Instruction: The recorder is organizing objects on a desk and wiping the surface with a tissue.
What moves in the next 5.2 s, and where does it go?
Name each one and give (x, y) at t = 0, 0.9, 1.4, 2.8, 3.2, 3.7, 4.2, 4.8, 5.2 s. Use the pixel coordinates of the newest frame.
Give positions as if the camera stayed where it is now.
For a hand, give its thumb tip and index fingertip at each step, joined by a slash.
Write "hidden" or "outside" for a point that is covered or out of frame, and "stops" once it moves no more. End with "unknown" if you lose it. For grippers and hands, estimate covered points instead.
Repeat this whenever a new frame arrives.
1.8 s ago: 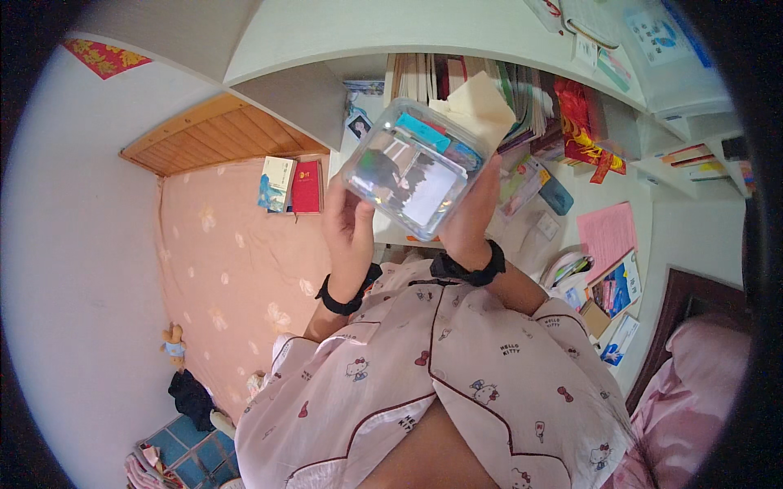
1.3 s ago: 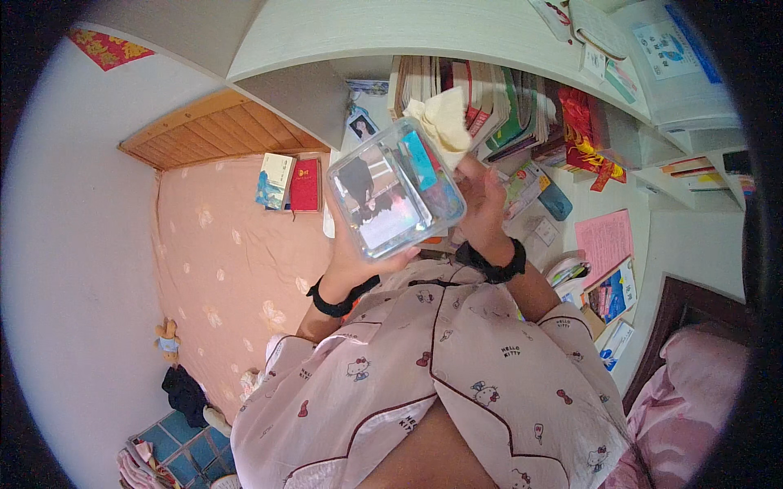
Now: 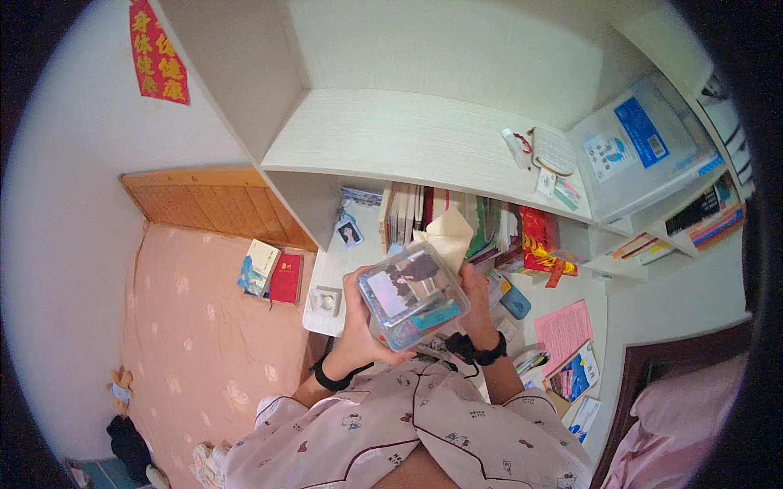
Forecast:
clear plastic box of cards: (412, 296) (336, 296) (336, 296) (327, 311) (330, 305) (322, 306) (315, 314) (324, 307) (322, 307)
pale yellow tissue: (448, 237) (508, 393) (525, 338) hidden hidden hidden hidden hidden hidden
white wet wipe: hidden (489, 360) (489, 360) hidden (408, 144) (341, 161) (417, 112) (303, 152) (333, 102)
left hand: (414, 347)/(368, 264) (336, 316)/(320, 286) (340, 324)/(313, 283) (340, 336)/(310, 300) (341, 331)/(313, 293) (335, 333)/(305, 294) (331, 340)/(301, 303) stops
right hand: (459, 266)/(442, 258) (518, 388)/(521, 387) (500, 351)/(513, 354) (386, 148)/(382, 119) (423, 149)/(418, 122) (349, 163)/(339, 135) (426, 120)/(432, 101) (321, 160)/(298, 146) (343, 103)/(336, 88)

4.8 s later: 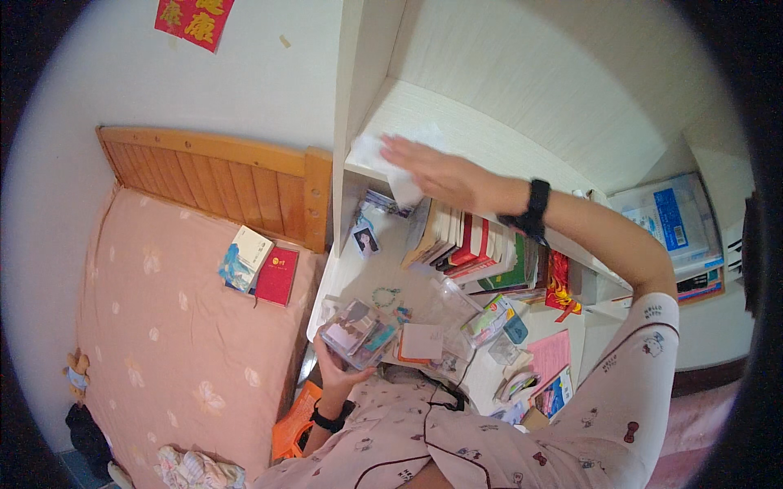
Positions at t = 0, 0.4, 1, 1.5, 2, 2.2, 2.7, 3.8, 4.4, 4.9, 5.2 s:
clear plastic box of cards: (358, 334) (360, 336) (358, 337) (373, 335) (361, 343) (357, 351) (373, 347) (369, 352) (378, 340) (391, 326) (410, 332)
white wet wipe: (394, 161) (409, 100) (374, 163) (520, 182) (543, 155) (506, 153) (394, 175) (404, 177) (529, 334) (475, 370) (460, 372)
left hand: (375, 367)/(334, 318) (381, 372)/(334, 322) (380, 370)/(333, 322) (386, 368)/(349, 314) (379, 377)/(330, 330) (377, 385)/(327, 337) (392, 382)/(346, 325) (386, 389)/(343, 332) (387, 380)/(353, 317) (387, 357)/(366, 307) (417, 365)/(374, 308)
right hand: (419, 179)/(386, 149) (421, 106)/(409, 84) (400, 174)/(356, 150) (540, 203)/(519, 169) (558, 175)/(549, 148) (525, 173)/(508, 143) (440, 188)/(395, 162) (452, 203)/(408, 172) (543, 359)/(541, 330) (487, 394)/(499, 377) (468, 387)/(475, 376)

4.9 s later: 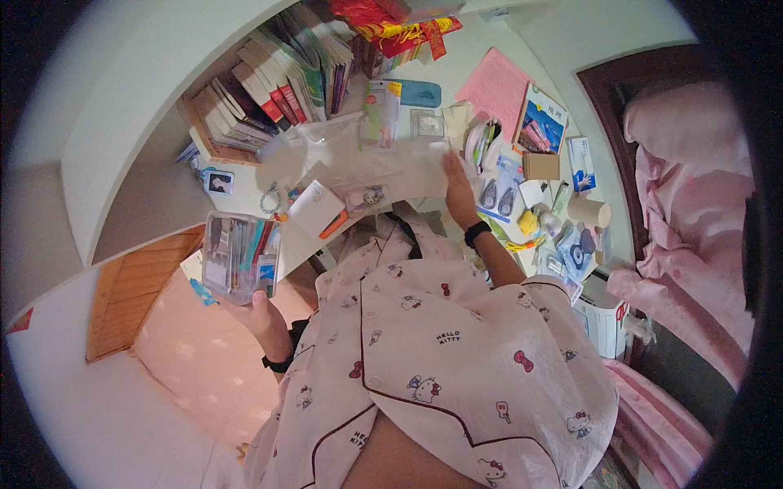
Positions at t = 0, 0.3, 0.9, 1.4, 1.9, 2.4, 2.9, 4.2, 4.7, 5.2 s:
clear plastic box of cards: (241, 257) (251, 248) (252, 268) (240, 264) (246, 279) (226, 285) (228, 288) (230, 285) (234, 293) (234, 310)
pale yellow tissue: (458, 122) (458, 122) (462, 119) (504, 41) (169, 74) (144, 83) (78, 212) (89, 148) (91, 123) (72, 146)
white wet wipe: (431, 161) (422, 173) (429, 181) hidden hidden hidden hidden hidden hidden hidden
left hand: (256, 287)/(215, 266) (267, 279)/(217, 261) (271, 299)/(226, 289) (273, 291)/(222, 284) (271, 303)/(225, 289) (248, 305)/(214, 290) (250, 299)/(216, 293) (253, 290)/(217, 294) (254, 302)/(222, 302) (253, 319)/(222, 311)
right hand: (456, 180)/(449, 154) (433, 186)/(429, 170) (466, 121)/(470, 119) (527, 50)/(536, 48) (167, 85)/(156, 63) (160, 98)/(135, 79) (103, 229)/(80, 213) (88, 121)/(64, 131) (112, 102)/(114, 97) (82, 128)/(82, 129)

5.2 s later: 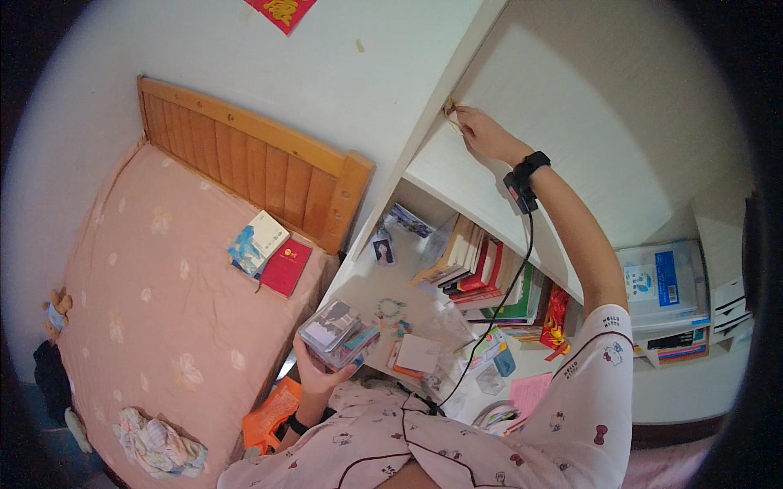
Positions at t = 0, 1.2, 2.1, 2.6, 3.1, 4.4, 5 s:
clear plastic box of cards: (338, 336) (388, 338) (391, 332) (398, 336) (388, 332) (377, 344) (365, 343)
pale yellow tissue: (453, 112) (549, 252) (504, 145) (551, 206) (565, 215) (572, 278) (444, 169)
left hand: (354, 365)/(315, 317) (399, 372)/(366, 317) (404, 363)/(367, 314) (415, 369)/(374, 319) (401, 364)/(367, 317) (392, 374)/(353, 324) (377, 371)/(344, 328)
right hand: (465, 123)/(465, 123) (560, 288)/(547, 263) (511, 168)/(498, 150) (563, 235)/(551, 211) (583, 233)/(574, 214) (587, 296)/(585, 270) (461, 190)/(440, 178)

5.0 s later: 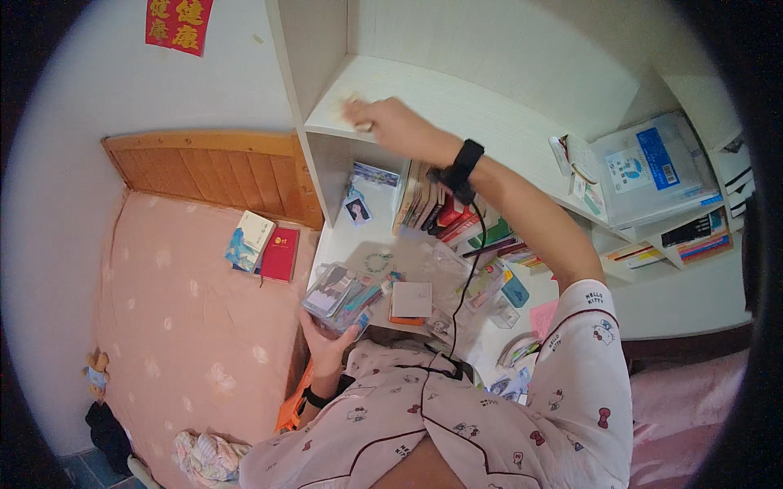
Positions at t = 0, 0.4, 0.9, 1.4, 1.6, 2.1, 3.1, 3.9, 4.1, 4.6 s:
clear plastic box of cards: (341, 298) (329, 287) (383, 112) (359, 76) (373, 75) (370, 71) (371, 63) (340, 58) stops
pale yellow tissue: (351, 110) (444, 216) (534, 284) (516, 263) (515, 261) (504, 255) (516, 263) (545, 330) (526, 331) (526, 331)
left hand: (355, 322)/(317, 289) (345, 321)/(299, 282) (413, 161)/(331, 97) (386, 79)/(318, 66) (393, 91)/(339, 62) (361, 74)/(306, 63) (340, 59)/(337, 57) (380, 78)/(387, 51) (440, 200)/(453, 166) (437, 297)/(445, 274)
right hand: (375, 122)/(350, 119) (490, 247)/(464, 225) (550, 304)/(550, 285) (541, 296)/(540, 268) (541, 294)/(539, 266) (534, 278)/(528, 256) (544, 284)/(539, 264) (540, 338)/(549, 324) (493, 341)/(502, 330) (472, 354)/(476, 350)

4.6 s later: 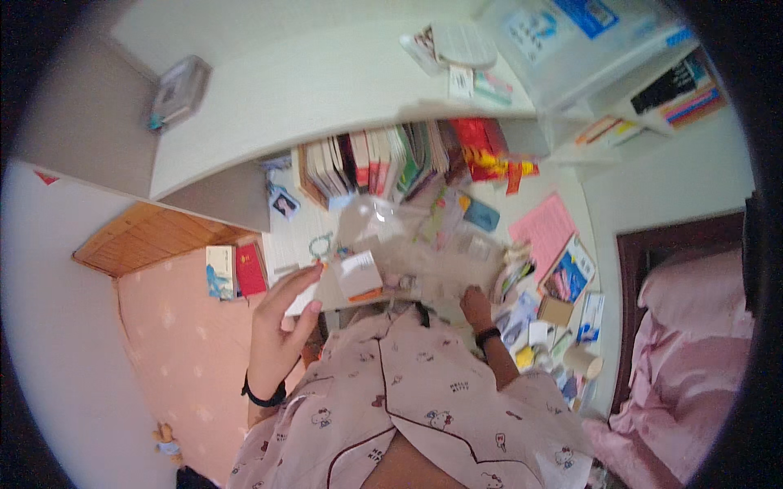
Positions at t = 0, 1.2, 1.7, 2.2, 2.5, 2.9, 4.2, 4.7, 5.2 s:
white wet wipe: (455, 297) (507, 261) (491, 258) (462, 250) (481, 251) (506, 244) (526, 246) stops
round white pouch: (464, 44) (468, 44) (405, 165) (351, 277) (365, 277) stops
small white box: (461, 82) (461, 82) (461, 82) (461, 82) (461, 82) (461, 82) (487, 53) (367, 20) (392, 24)
green and pink eraser pack: (493, 88) (493, 88) (493, 88) (493, 88) (493, 88) (493, 88) (504, 65) (381, 26) (397, 33)
small translucent tube: (418, 54) (418, 54) (418, 54) (418, 54) (418, 54) (418, 54) (418, 54) (418, 54) (441, 30)
left hand: (317, 300)/(318, 271) (477, 73)/(444, 26) (459, 167)/outside (363, 301)/(337, 248) (377, 300)/(364, 247) (397, 207)/(411, 156) (488, 75)/(491, 51) (382, 41)/(391, 22) (391, 40)/(399, 22)
right hand: (465, 295)/(468, 290) (510, 263)/(509, 243) (514, 257)/(514, 237) (492, 249)/(489, 234) (498, 255)/(495, 238) (511, 250)/(510, 233) (524, 251)/(521, 235) (517, 241)/(514, 225) (521, 244)/(519, 229)

